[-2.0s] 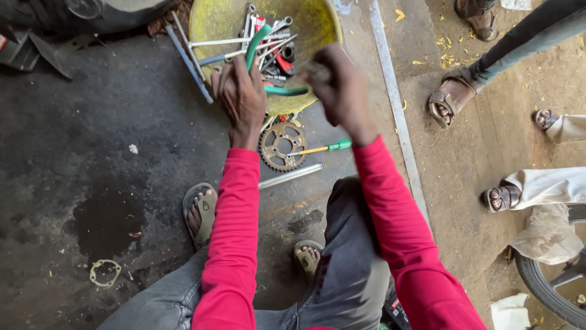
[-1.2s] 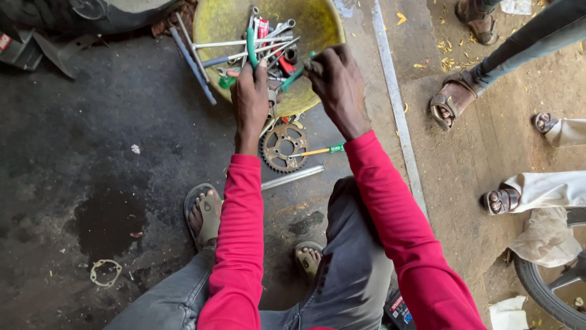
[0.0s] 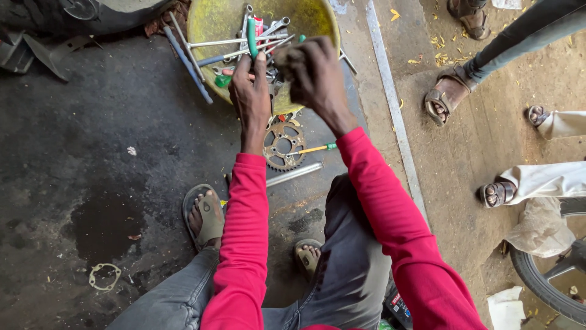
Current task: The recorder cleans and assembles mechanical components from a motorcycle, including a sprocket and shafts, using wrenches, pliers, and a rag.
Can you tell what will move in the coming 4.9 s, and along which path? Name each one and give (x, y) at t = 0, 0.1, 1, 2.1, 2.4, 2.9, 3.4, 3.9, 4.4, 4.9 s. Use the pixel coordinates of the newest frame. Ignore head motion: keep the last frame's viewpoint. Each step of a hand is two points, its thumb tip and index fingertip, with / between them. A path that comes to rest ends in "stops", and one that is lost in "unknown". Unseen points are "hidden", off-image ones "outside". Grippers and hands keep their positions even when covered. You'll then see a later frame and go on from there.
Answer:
green-handled pliers: (266, 62) (270, 59) (260, 63) (265, 36) (267, 22) (274, 33) (271, 19) (271, 21) (268, 26) (254, 16)
dirty dark rag: (287, 62) (279, 80) (280, 88) (291, 64) (269, 68) (286, 72) (263, 94) (278, 77) (300, 73) (318, 62)
left hand: (262, 54)/(262, 57) (265, 52)/(262, 58) (265, 60)/(260, 73) (245, 19)/(235, 29) (281, 26)/(262, 22) (282, 39)/(264, 40) (282, 46)/(270, 44) (294, 37)/(275, 41) (290, 46)/(265, 19) (280, 27)/(249, 7)
right hand: (297, 63)/(297, 48) (280, 89)/(276, 70) (277, 97)/(277, 85) (284, 70)/(291, 59) (264, 67)/(273, 57) (276, 70)/(281, 67) (263, 80)/(268, 62) (266, 84)/(272, 62) (287, 69)/(288, 65) (303, 66)/(313, 43)

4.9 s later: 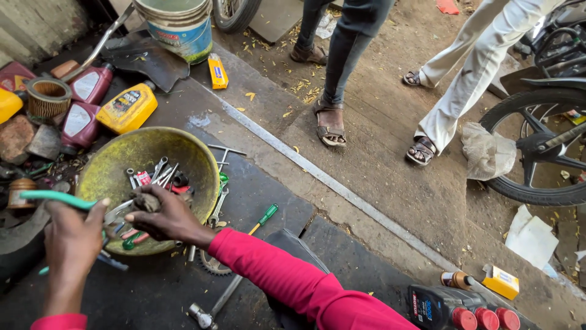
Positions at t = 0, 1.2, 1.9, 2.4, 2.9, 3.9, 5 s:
green-handled pliers: (84, 209) (106, 210) (160, 206) (135, 231) (149, 222) (112, 220) (112, 220)
dirty dark rag: (145, 204) (152, 212) (206, 196) (244, 194) (275, 207) (168, 151) (175, 182)
green and yellow screwdriver: (258, 225) (258, 225) (258, 225) (258, 225) (255, 232) hidden (179, 178)
left hand: (104, 203)/(70, 211) (60, 205)/(99, 198) (138, 209)/(145, 209) (130, 224)/(136, 223) (156, 223)/(142, 220) (154, 188)/(146, 169) (164, 196)/(162, 200)
right hand: (129, 217)/(134, 194) (140, 180)/(138, 175) (191, 179)/(186, 176) (232, 187)/(230, 186) (258, 222)/(250, 220) (179, 179)/(169, 155) (187, 159)/(174, 160)

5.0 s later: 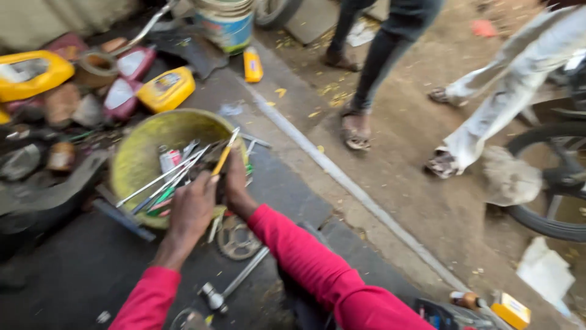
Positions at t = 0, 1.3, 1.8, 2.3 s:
dirty dark rag: (216, 167) (182, 218) (185, 210) (188, 195)
green and yellow screwdriver: (220, 163) (137, 146) (115, 141) (111, 154)
left hand: (210, 180)/(206, 183) (141, 140)/(138, 129) (122, 143)/(128, 141) (135, 158)/(128, 153)
right hand: (232, 146)/(218, 145) (176, 196)/(177, 198) (173, 182)/(164, 170) (175, 171)/(178, 167)

